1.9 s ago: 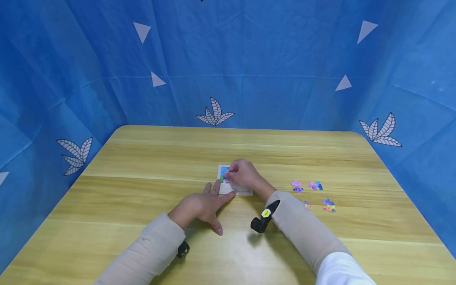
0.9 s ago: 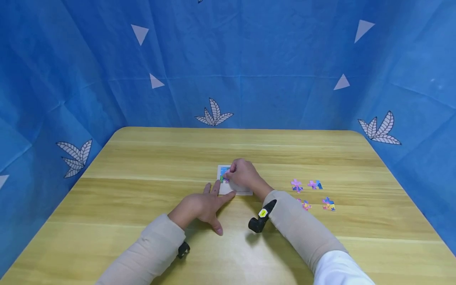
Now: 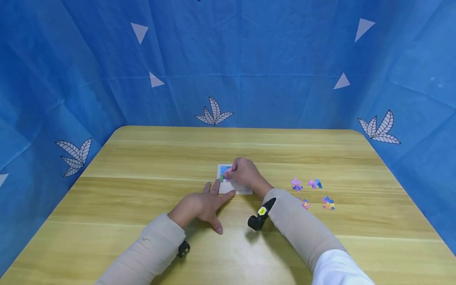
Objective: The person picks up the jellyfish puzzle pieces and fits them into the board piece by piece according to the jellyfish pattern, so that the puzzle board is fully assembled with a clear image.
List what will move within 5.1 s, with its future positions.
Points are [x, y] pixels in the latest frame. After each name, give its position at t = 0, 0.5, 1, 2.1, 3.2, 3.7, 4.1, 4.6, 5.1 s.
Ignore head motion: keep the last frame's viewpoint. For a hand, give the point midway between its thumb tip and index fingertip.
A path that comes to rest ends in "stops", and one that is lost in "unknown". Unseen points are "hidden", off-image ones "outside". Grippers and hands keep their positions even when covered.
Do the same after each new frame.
pink and purple puzzle piece: [297, 184] [297, 184] [297, 184] [297, 184] [296, 182] [295, 177] [293, 175] [288, 174] [273, 176]
right hand: [231, 174] [231, 174] [249, 169] [290, 175] [294, 182] [294, 176] [292, 172] [288, 171] [274, 173]

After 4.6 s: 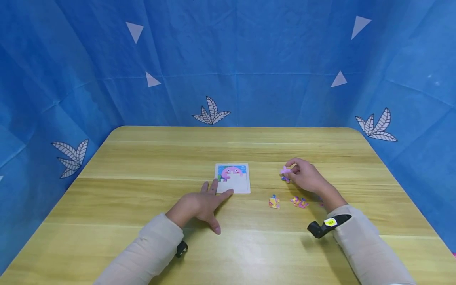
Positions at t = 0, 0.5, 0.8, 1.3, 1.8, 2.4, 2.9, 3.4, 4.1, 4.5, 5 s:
pink and purple puzzle piece: [286, 173] [270, 175] [260, 176] [242, 177] [235, 176] stops
right hand: [285, 170] [271, 172] [261, 173] [245, 174] [238, 172] stops

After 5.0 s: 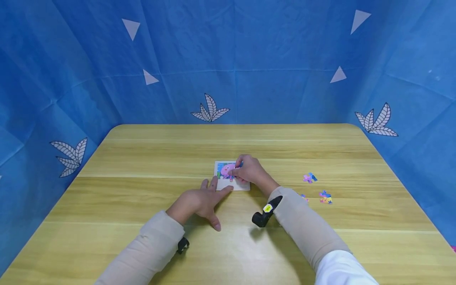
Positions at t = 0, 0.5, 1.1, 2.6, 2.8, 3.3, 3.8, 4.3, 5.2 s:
pink and blue puzzle piece: [310, 178] [310, 178] [310, 178] [310, 177] [310, 178] [309, 179] [307, 178] [300, 177] [278, 174]
right hand: [235, 170] [235, 169] [256, 165] [307, 177] [307, 178] [307, 180] [305, 177] [301, 174] [281, 173]

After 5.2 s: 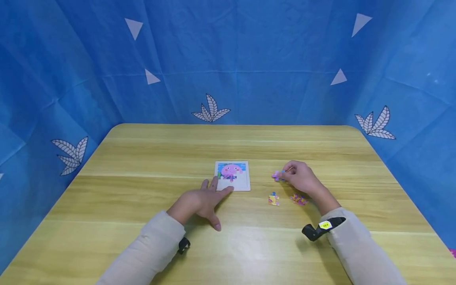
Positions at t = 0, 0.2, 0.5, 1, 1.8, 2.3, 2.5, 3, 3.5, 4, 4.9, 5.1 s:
pink and blue puzzle piece: [279, 175] [275, 175] [268, 175] [251, 176] [242, 173] stops
right hand: [281, 173] [278, 173] [271, 173] [255, 173] [244, 171] stops

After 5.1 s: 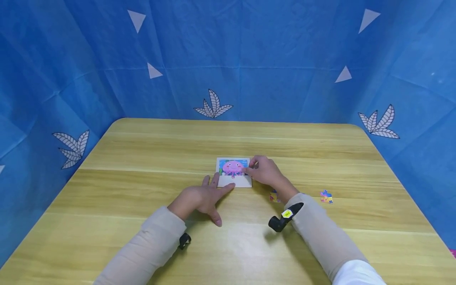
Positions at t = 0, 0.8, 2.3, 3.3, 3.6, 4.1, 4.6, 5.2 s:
mostly yellow corner puzzle piece: [274, 197] [274, 197] [274, 192] [257, 179] [246, 177] [232, 175] [224, 178] [224, 179]
right hand: [248, 170] [266, 180] [273, 191] [258, 176] [250, 173] [235, 170] [227, 174] [225, 174]

